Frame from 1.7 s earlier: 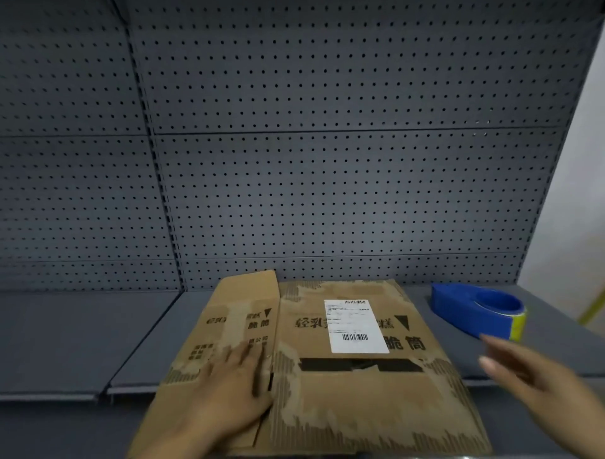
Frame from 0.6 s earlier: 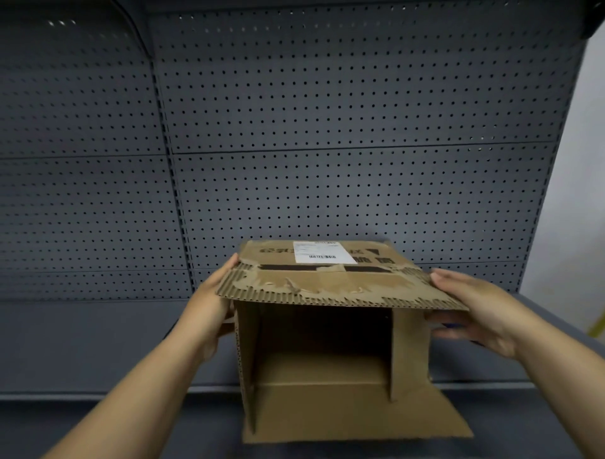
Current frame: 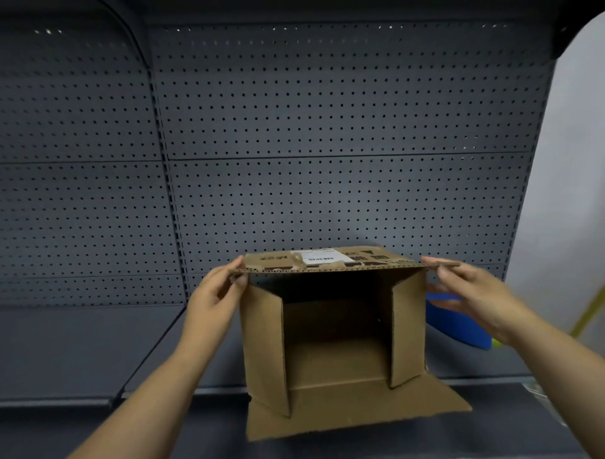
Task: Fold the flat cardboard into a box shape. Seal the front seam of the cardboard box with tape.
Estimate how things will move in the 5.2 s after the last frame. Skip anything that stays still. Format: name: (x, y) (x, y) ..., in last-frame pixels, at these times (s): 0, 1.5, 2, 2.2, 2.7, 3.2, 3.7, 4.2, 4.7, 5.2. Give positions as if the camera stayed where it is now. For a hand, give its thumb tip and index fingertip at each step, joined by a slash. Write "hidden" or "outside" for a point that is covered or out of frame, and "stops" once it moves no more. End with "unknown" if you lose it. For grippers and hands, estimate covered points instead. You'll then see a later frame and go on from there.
brown cardboard box: (333, 331) (327, 326) (323, 323) (327, 320) (325, 314) (316, 310) (313, 311) (313, 312) (316, 313) (305, 322)
blue tape dispenser with yellow tape roll: (460, 324) (460, 324) (460, 324) (460, 324) (460, 324) (460, 324) (462, 310) (457, 316) (436, 238) (366, 309)
left hand: (245, 276)/(248, 256) (245, 312)/(263, 274) (289, 311)/(277, 272) (292, 310)/(285, 271) (287, 314)/(280, 273) (345, 341)/(348, 298) (346, 338)/(347, 298) (345, 335)/(345, 295) (345, 340)/(343, 295) (321, 345)/(312, 306)
right hand: (432, 268)/(418, 259) (410, 314)/(392, 269) (384, 304)/(385, 261) (361, 353)/(356, 289) (361, 364)/(355, 287) (353, 343)/(356, 283) (457, 322)/(458, 292) (471, 329)/(450, 286) (436, 272)/(436, 209) (393, 344)/(379, 268)

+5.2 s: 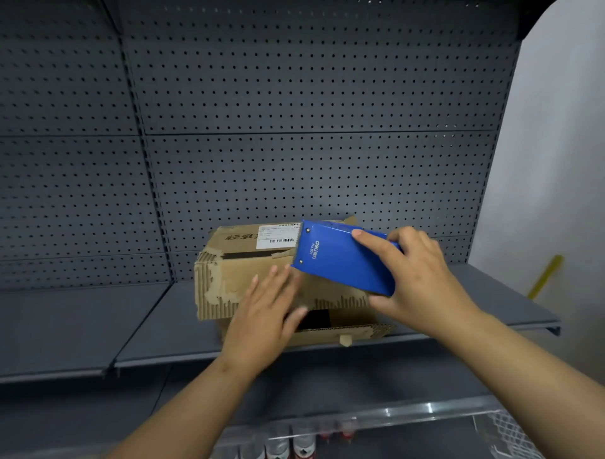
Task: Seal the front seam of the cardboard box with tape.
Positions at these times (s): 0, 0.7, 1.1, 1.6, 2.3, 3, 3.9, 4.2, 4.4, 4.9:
blue tape dispenser with yellow tape roll: (350, 256) (291, 315) (366, 406) hidden (354, 387) (295, 317) (288, 311) (288, 308) stops
left hand: (309, 303)/(299, 271) (265, 245)/(280, 245) (273, 248)/(284, 252) (241, 286)/(245, 292) (237, 338)/(241, 342) (226, 311)/(205, 308) (218, 306)/(220, 297) (219, 301)/(226, 296) (219, 301)/(227, 297) (220, 294)/(222, 292)
right hand: (373, 297)/(360, 230) (358, 320)/(333, 244) (376, 341)/(344, 249) (455, 408)/(420, 282) (387, 412)/(357, 325) (339, 358)/(326, 290) (335, 353)/(320, 282) (337, 351)/(322, 282) (336, 352)/(322, 283) (330, 353)/(316, 284)

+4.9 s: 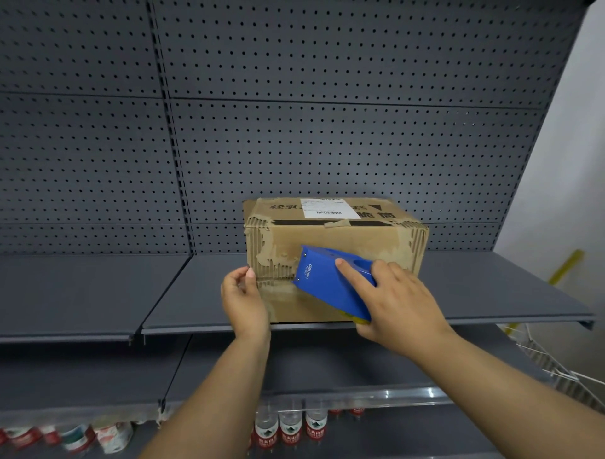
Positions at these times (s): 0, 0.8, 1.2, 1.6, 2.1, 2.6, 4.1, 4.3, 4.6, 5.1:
brown cardboard box: (333, 258) (334, 254) (336, 256) (342, 255) (355, 254) (357, 252) (351, 249) (350, 250) (349, 250) (354, 250)
blue tape dispenser with yellow tape roll: (338, 281) (345, 278) (350, 285) (376, 282) (392, 276) (388, 272) (426, 259) (425, 260) (426, 263) (457, 265)
left hand: (248, 268)/(251, 266) (274, 260)/(250, 252) (270, 266)/(255, 261) (271, 267)/(255, 264) (280, 266)/(246, 255) (333, 269)/(331, 238) (324, 257)/(319, 225) (362, 257)/(361, 223) (369, 256)/(368, 224) (366, 255)/(369, 224)
right hand: (363, 334)/(352, 263) (361, 326)/(350, 259) (396, 321)/(349, 271) (409, 336)/(379, 266) (419, 308)/(385, 267) (406, 307)/(374, 268) (453, 289)/(414, 260) (449, 295)/(412, 262) (457, 303)/(417, 261) (508, 299)/(457, 261)

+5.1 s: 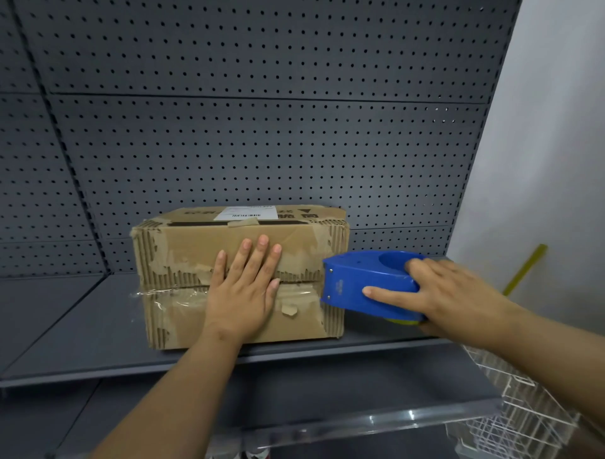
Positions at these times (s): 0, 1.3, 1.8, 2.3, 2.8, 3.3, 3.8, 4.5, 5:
blue tape dispenser with yellow tape roll: (376, 285) (416, 289) (417, 288) (406, 293) (427, 308) (404, 287) (401, 295) (398, 299) (416, 280)
left hand: (274, 276)/(273, 241) (332, 284)/(339, 253) (331, 284)/(338, 253) (333, 291)/(339, 262) (330, 287)/(337, 256) (328, 288)/(334, 257) (330, 289)/(336, 258) (337, 288)/(340, 248) (335, 295)/(335, 241)
right hand: (432, 324)/(373, 282) (452, 327)/(413, 281) (455, 323)/(410, 284) (449, 327)/(394, 294) (475, 359)/(420, 314) (434, 315)/(380, 296) (410, 311)/(368, 285) (401, 315)/(362, 284) (420, 290)/(381, 263)

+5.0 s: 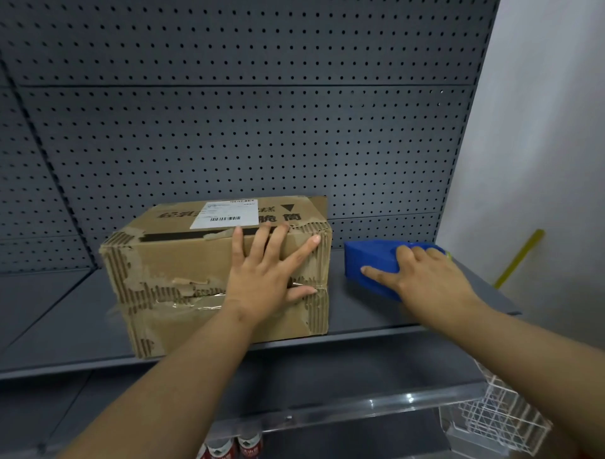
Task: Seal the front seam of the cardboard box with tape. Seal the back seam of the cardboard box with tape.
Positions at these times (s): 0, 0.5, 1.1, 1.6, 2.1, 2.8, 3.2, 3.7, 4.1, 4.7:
brown cardboard box: (220, 274) (218, 273) (216, 280) (216, 280) (217, 276) (217, 282) (211, 282) (217, 279) stops
blue tape dispenser with yellow tape roll: (392, 268) (372, 252) (371, 220) (304, 183) (249, 194) (189, 199) (177, 198) (177, 198) (114, 186) outside
left hand: (313, 285)/(310, 230) (319, 294)/(330, 274) (301, 296)/(293, 254) (140, 300)/(93, 306) (142, 294)/(116, 277) (140, 311)/(133, 280) (139, 312)/(125, 270) (129, 296)/(137, 286) (12, 168)/(54, 171) outside
right hand: (396, 278)/(358, 252) (372, 277)/(353, 231) (379, 262)/(364, 208) (309, 228)/(295, 161) (264, 239)/(238, 172) (208, 247)/(179, 182) (195, 240)/(165, 176) (201, 246)/(173, 183) (140, 247)/(103, 165) (33, 366)/outside

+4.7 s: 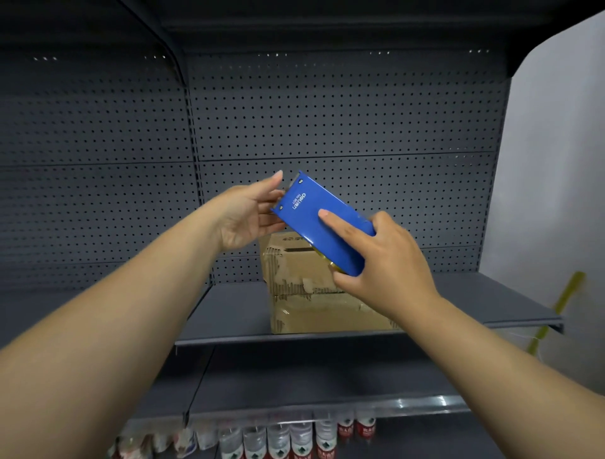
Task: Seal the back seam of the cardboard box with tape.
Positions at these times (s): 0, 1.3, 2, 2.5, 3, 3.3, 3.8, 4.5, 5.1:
brown cardboard box: (331, 282) (331, 282) (331, 282) (331, 282) (335, 277) (332, 268) (339, 246) stops
blue tape dispenser with yellow tape roll: (326, 224) (319, 264) (273, 307) (272, 316) (276, 322) (276, 285) (268, 233) (265, 259) (267, 268)
left hand: (286, 176)/(291, 198) (272, 192)/(269, 199) (266, 238)/(260, 247) (269, 244)/(253, 227) (286, 256)/(286, 240) (290, 226)/(289, 230) (293, 199)/(287, 212) (292, 201)/(282, 204) (285, 213)/(272, 201)
right hand: (334, 272)/(326, 209) (288, 319)/(322, 223) (240, 336)/(279, 276) (253, 322)/(278, 281) (255, 326)/(287, 307) (265, 288)/(269, 292) (257, 234)/(256, 237) (257, 259)/(253, 267) (261, 265)/(257, 268)

